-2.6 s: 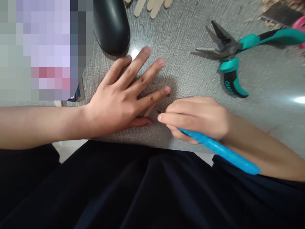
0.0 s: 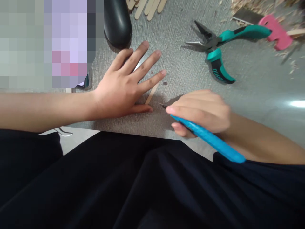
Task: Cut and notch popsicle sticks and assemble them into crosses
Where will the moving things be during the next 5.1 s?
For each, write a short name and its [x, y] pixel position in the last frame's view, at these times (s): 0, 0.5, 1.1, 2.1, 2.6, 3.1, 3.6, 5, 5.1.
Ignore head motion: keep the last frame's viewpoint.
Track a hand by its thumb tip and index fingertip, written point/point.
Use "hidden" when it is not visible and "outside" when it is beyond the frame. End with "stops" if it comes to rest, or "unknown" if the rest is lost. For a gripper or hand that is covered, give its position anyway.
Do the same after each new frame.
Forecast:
blue utility knife: [204, 134] [210, 106] [214, 101] [213, 104] [212, 106] [220, 115] [192, 130] [184, 128] [184, 128]
left hand: [146, 109]/[168, 76] [144, 106]/[168, 74] [142, 105]/[167, 77] [143, 105]/[167, 79] [154, 111]/[155, 87] [143, 90]/[139, 91] [141, 89]/[140, 93] [144, 90]/[142, 94] [144, 90]/[141, 93]
right hand: [171, 124]/[162, 114] [167, 100]/[164, 90] [163, 102]/[161, 88] [168, 101]/[163, 92] [166, 102]/[163, 93] [175, 116]/[176, 96] [161, 117]/[156, 113] [157, 117]/[148, 111] [158, 117]/[149, 111]

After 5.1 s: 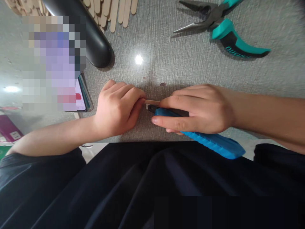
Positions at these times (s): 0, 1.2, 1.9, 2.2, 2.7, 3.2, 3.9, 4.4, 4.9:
blue utility knife: [196, 133] [204, 136] [214, 139] [201, 136] [198, 135] [197, 135] [198, 134] [198, 139] [205, 140]
right hand: [163, 123]/[151, 119] [163, 123]/[154, 122] [171, 129]/[158, 126] [163, 126]/[149, 121] [161, 126]/[149, 121] [160, 125]/[149, 120] [161, 123]/[150, 119] [157, 133]/[147, 120] [160, 122]/[154, 120]

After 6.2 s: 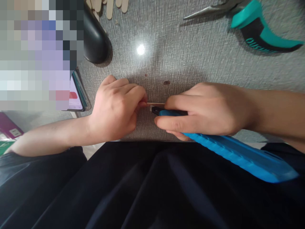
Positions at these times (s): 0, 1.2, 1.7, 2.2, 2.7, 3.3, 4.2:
blue utility knife: [219, 146] [207, 144] [206, 144] [206, 144] [206, 144] [212, 146] [216, 145]
right hand: [163, 121]/[176, 129] [162, 121]/[159, 122] [163, 122]/[155, 122] [164, 123]/[153, 123] [163, 125]/[153, 123] [160, 121]/[167, 125] [162, 120]/[172, 127]

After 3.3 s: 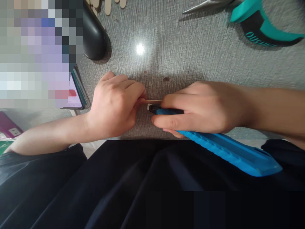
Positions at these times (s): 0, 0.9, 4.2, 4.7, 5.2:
wooden popsicle stick: [153, 101] [154, 101] [162, 85] stops
left hand: [136, 97]/[137, 102] [136, 97]/[137, 102] [148, 121]/[162, 110] [149, 121]/[162, 110] [151, 120]/[156, 110]

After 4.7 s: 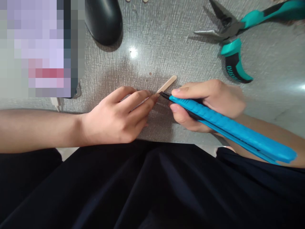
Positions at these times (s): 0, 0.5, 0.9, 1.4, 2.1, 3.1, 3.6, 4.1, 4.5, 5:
blue utility knife: hidden hidden [211, 135] [223, 128] [213, 137] [226, 128] [227, 127] [225, 129] [215, 131] [225, 127]
left hand: [144, 121]/[157, 112] [146, 121]/[152, 112] [147, 119]/[148, 112] [144, 120]/[147, 113] [145, 119]/[143, 115] [150, 122]/[144, 113] [146, 122]/[143, 117] [149, 121]/[139, 114] [149, 121]/[140, 113] [147, 123]/[144, 112]

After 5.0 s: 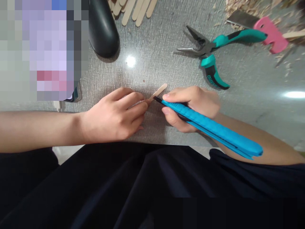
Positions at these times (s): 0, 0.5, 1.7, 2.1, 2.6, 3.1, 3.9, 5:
blue utility knife: [207, 126] [205, 126] [203, 120] [197, 140] [196, 143] [183, 138] [182, 138] [185, 139]
wooden popsicle stick: [156, 95] [155, 95] [148, 91] [148, 101] [148, 109] stops
left hand: [143, 125]/[139, 115] [143, 124]/[140, 115] [139, 119]/[150, 113] [136, 103]/[152, 89] [135, 100]/[136, 102] [137, 101]/[134, 102] [138, 102]/[134, 102] [134, 104]/[130, 105]
right hand: [160, 109]/[156, 102] [161, 108]/[158, 105] [156, 110]/[153, 100] [157, 125]/[155, 121] [159, 130]/[157, 129] [155, 122]/[148, 123] [151, 121]/[142, 118] [148, 123]/[145, 123]

